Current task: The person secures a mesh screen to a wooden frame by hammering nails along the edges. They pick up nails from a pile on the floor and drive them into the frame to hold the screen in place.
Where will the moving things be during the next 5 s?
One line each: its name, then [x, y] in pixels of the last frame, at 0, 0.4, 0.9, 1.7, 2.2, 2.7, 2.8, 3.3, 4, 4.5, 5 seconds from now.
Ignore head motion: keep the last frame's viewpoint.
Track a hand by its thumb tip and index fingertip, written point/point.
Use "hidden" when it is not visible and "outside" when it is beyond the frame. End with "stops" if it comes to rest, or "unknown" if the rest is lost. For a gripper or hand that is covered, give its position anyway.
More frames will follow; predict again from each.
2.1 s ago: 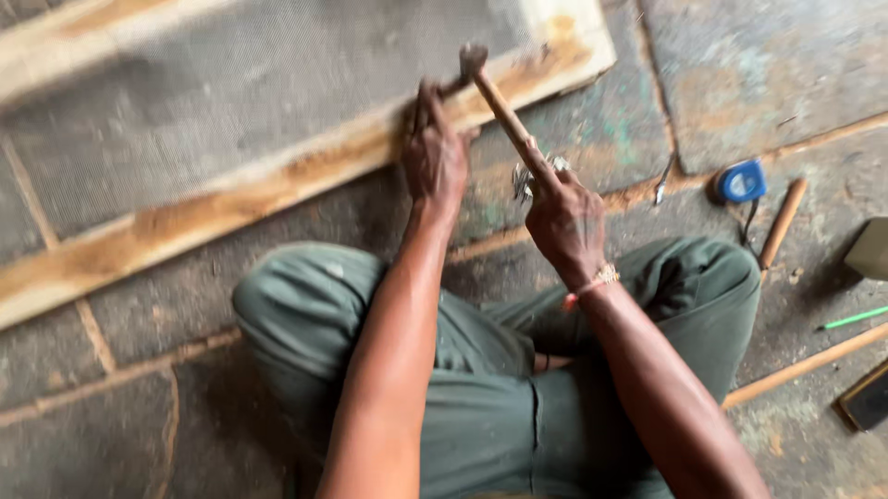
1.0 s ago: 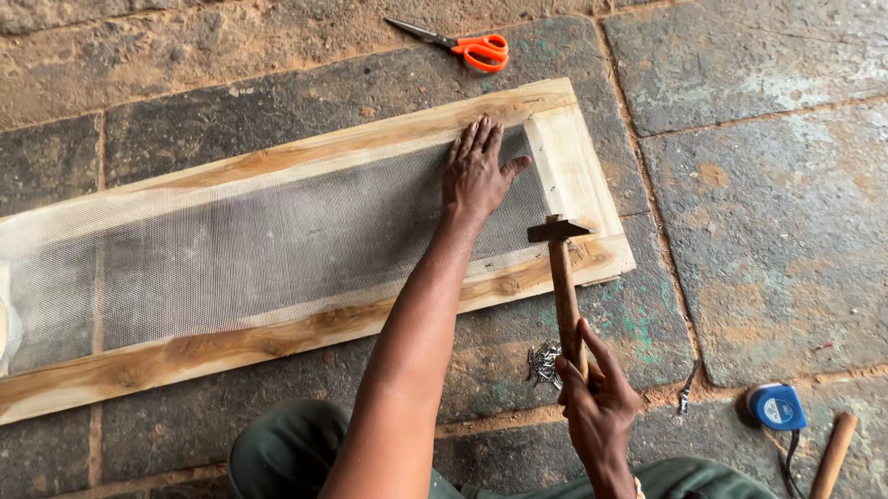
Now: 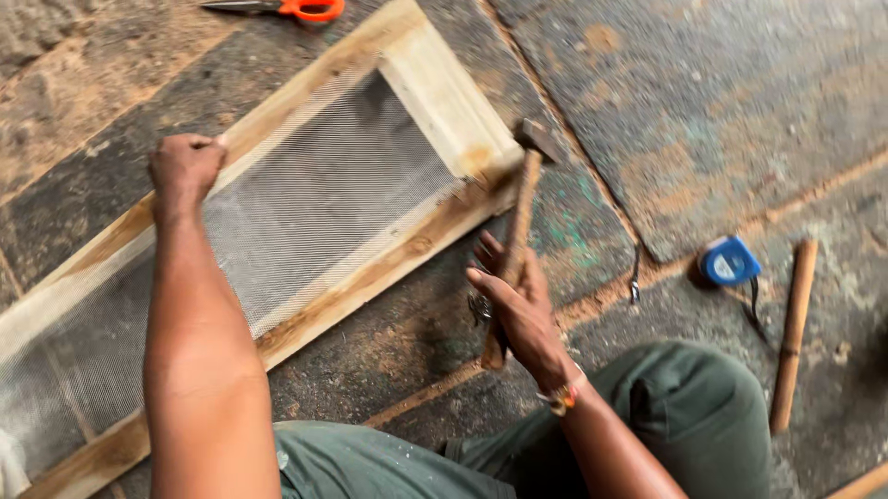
wooden-handled hammer: [522, 222] [574, 208] [693, 206] [684, 208] [661, 195] [620, 185] [597, 186] [511, 261] [481, 264] [499, 246] [492, 253]
wooden frame with mesh screen: [257, 249] [279, 247] [326, 241] stops
left hand: [223, 146]/[217, 149] [263, 144]/[259, 155] [466, 261]/[469, 260] [475, 259]/[474, 260] [458, 232]/[454, 234] [453, 230]/[449, 228] [454, 230]/[449, 228] [455, 224]/[454, 226] [456, 218]/[452, 224] [446, 222]/[446, 208] [439, 231]/[434, 205]
right hand: [477, 276]/[499, 239] [531, 261]/[546, 240] [636, 223]/[659, 201] [639, 222]/[652, 217] [615, 223]/[626, 212] [570, 245]/[590, 227] [554, 257]/[577, 236] [507, 343]/[534, 306] [509, 336]/[512, 291] [518, 325]/[524, 282] [513, 323]/[518, 283]

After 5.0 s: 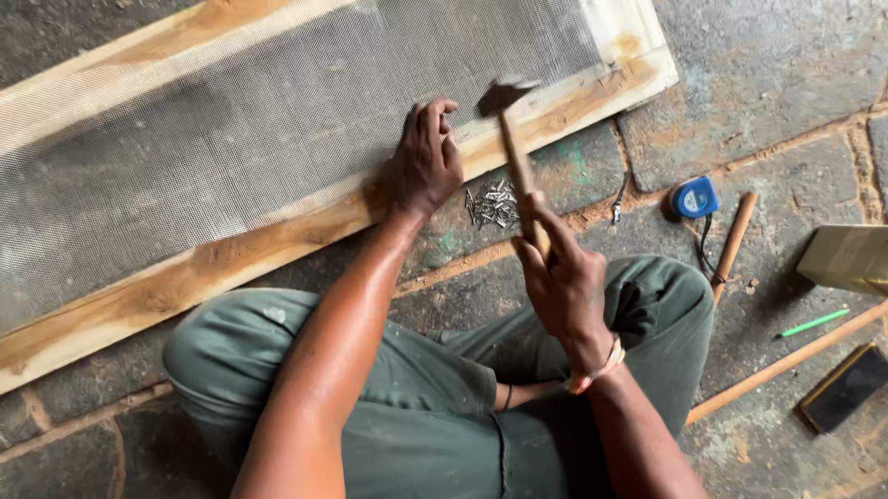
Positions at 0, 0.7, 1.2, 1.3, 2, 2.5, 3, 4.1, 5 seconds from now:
wooden-handled hammer: [518, 159] [504, 164] [521, 159] [501, 173] [499, 170] [593, 173] [594, 172] [576, 166] [512, 166]
left hand: [441, 132]/[450, 99] [446, 133]/[450, 97] [430, 132]/[432, 93] [428, 131]/[431, 91] [427, 125]/[431, 91] [454, 188]/[464, 180] [462, 180]/[463, 184] [430, 125]/[425, 129] [430, 127]/[424, 131]
right hand: [517, 234]/[536, 195] [517, 243]/[531, 203] [518, 239]/[531, 200] [517, 240]/[531, 197] [517, 246]/[521, 205] [571, 226]/[603, 185] [574, 224]/[605, 183] [562, 232]/[587, 183] [520, 245]/[536, 195]

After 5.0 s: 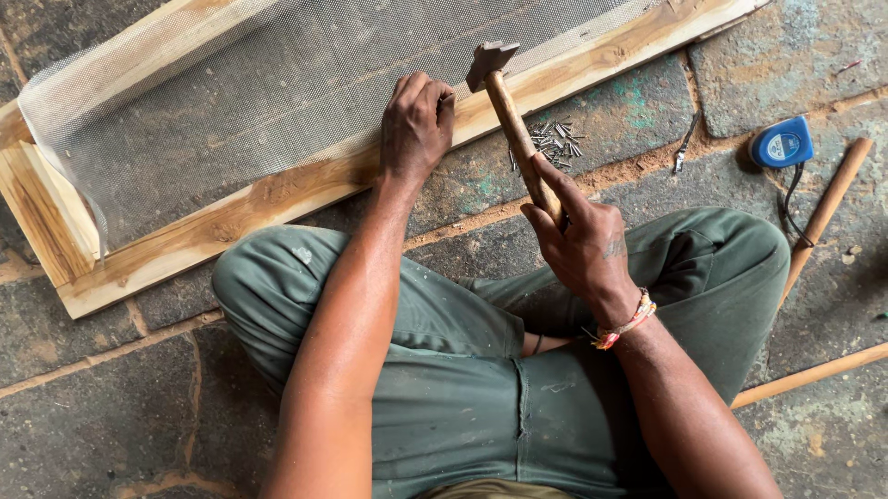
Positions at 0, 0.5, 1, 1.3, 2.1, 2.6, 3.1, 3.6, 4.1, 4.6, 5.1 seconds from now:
wooden-handled hammer: [513, 128] [511, 132] [500, 127] [495, 116] [489, 131] [520, 71] [509, 114] [504, 123] [507, 86] [514, 69] [489, 112]
left hand: [451, 95]/[445, 100] [451, 92]/[446, 100] [449, 94]/[446, 100] [450, 94]/[444, 96] [448, 136]/[435, 112] [455, 139]/[442, 116] [467, 132]/[442, 102] [482, 106]/[432, 63] [477, 101]/[422, 58] [483, 103]/[416, 50] [481, 109]/[413, 54]
right hand: [526, 211]/[540, 157] [524, 211]/[536, 161] [517, 208]/[527, 156] [516, 201]/[523, 154] [513, 206]/[521, 161] [514, 190]/[528, 149] [510, 194]/[525, 150] [493, 182]/[525, 135] [495, 184]/[508, 141] [513, 167]/[523, 124] [518, 178]/[509, 135]

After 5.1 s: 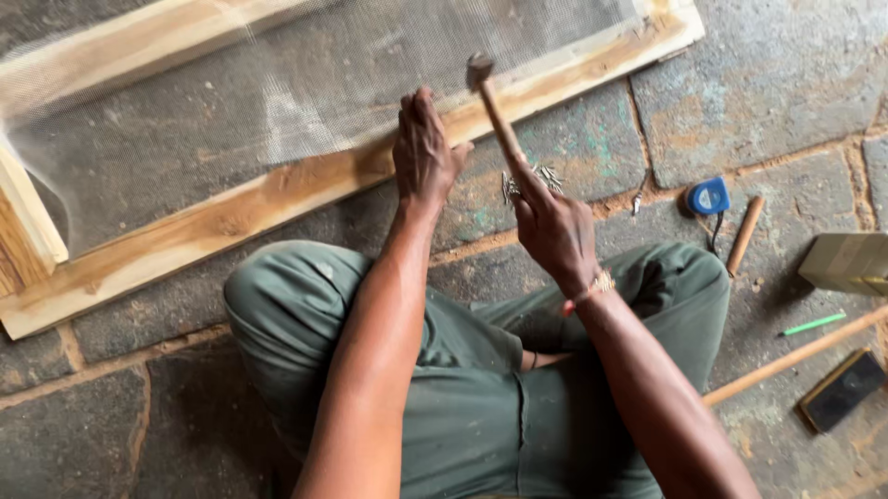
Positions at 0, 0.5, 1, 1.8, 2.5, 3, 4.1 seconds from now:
wooden-handled hammer: [502, 130] [607, 108] [626, 117] [630, 114] [619, 113] [588, 116] [501, 109]
small metal nail: hidden hidden [507, 166] [471, 123] [431, 76] stops
left hand: [472, 134]/[425, 74] [496, 138]/[494, 146] [503, 157]/[502, 154] [488, 156]/[506, 160] [431, 79]/[434, 80] [419, 79]/[425, 77] [413, 84]/[420, 53]
right hand: [521, 190]/[520, 151] [580, 170]/[615, 130] [598, 158]/[638, 122] [603, 156]/[640, 119] [597, 160]/[630, 121] [572, 171]/[599, 128] [512, 182]/[524, 135]

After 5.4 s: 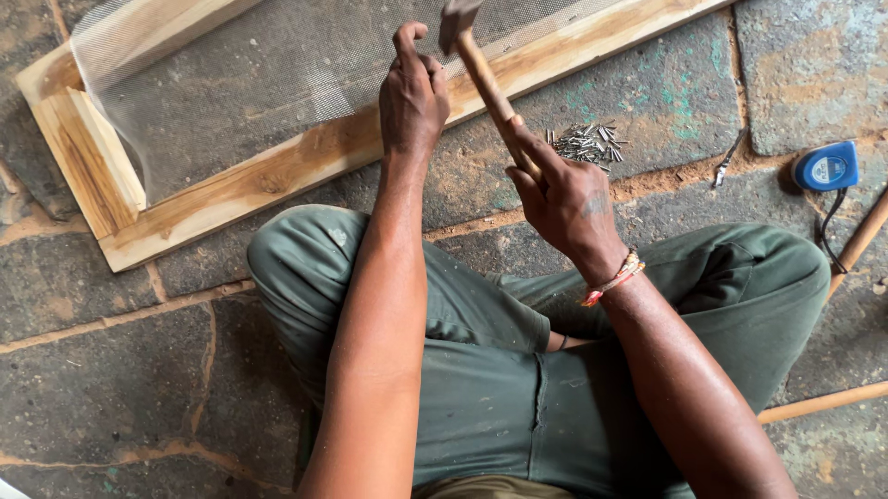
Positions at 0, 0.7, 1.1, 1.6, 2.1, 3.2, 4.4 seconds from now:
wooden-handled hammer: [488, 90] [501, 89] [503, 116] [518, 131] [486, 155] [490, 119] [540, 249]
wooden frame with mesh screen: [375, 30] [375, 30] [375, 30] [375, 30] [375, 30] [375, 30] outside
left hand: [426, 71]/[417, 39] [430, 91]/[418, 72] [420, 75]/[412, 55] [353, 196]/[317, 140] [350, 198]/[309, 159] [353, 195]/[315, 157] [190, 152]/[185, 178]
right hand: [512, 175]/[516, 128] [513, 174]/[519, 134] [512, 185]/[523, 142] [506, 196]/[531, 146] [487, 208]/[508, 158] [500, 196]/[497, 156] [626, 135]/[626, 125]

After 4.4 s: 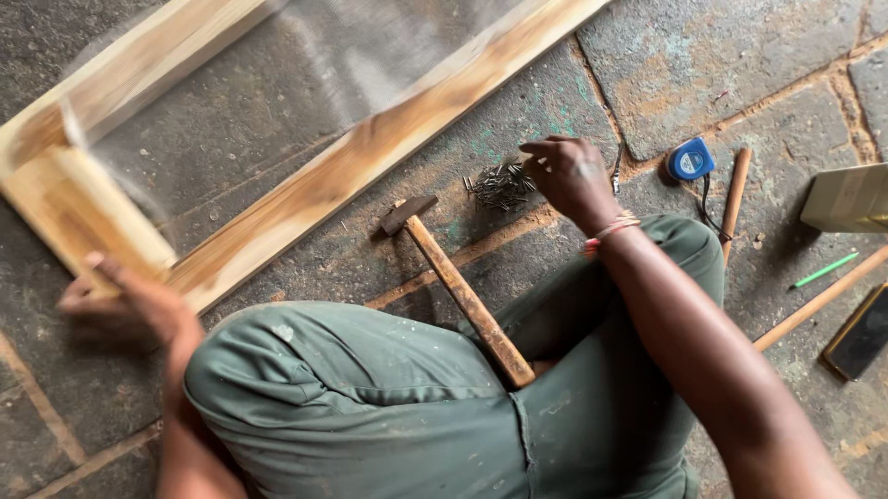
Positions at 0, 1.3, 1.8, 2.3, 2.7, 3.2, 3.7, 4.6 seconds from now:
wooden frame with mesh screen: [326, 49] [411, 54] [406, 51] [404, 25] [409, 11] outside [423, 42] [431, 50]
small metal nail: hidden hidden hidden hidden [491, 221] [498, 219] [531, 197] [514, 208]
left hand: [96, 255]/[91, 286] [247, 169]/[241, 179] [244, 143]/[193, 125] [268, 179]/[255, 184] [305, 193]/[288, 170] [322, 212]/[287, 142] [269, 273]/[255, 213] [512, 217]/[507, 204]
right hand: [528, 158]/[525, 150] [567, 152]/[569, 157] [407, 211]/[403, 213] [359, 221]/[361, 212] [490, 223]/[490, 217] [501, 223]/[498, 215] [539, 206]/[530, 199] [511, 219]/[527, 191]

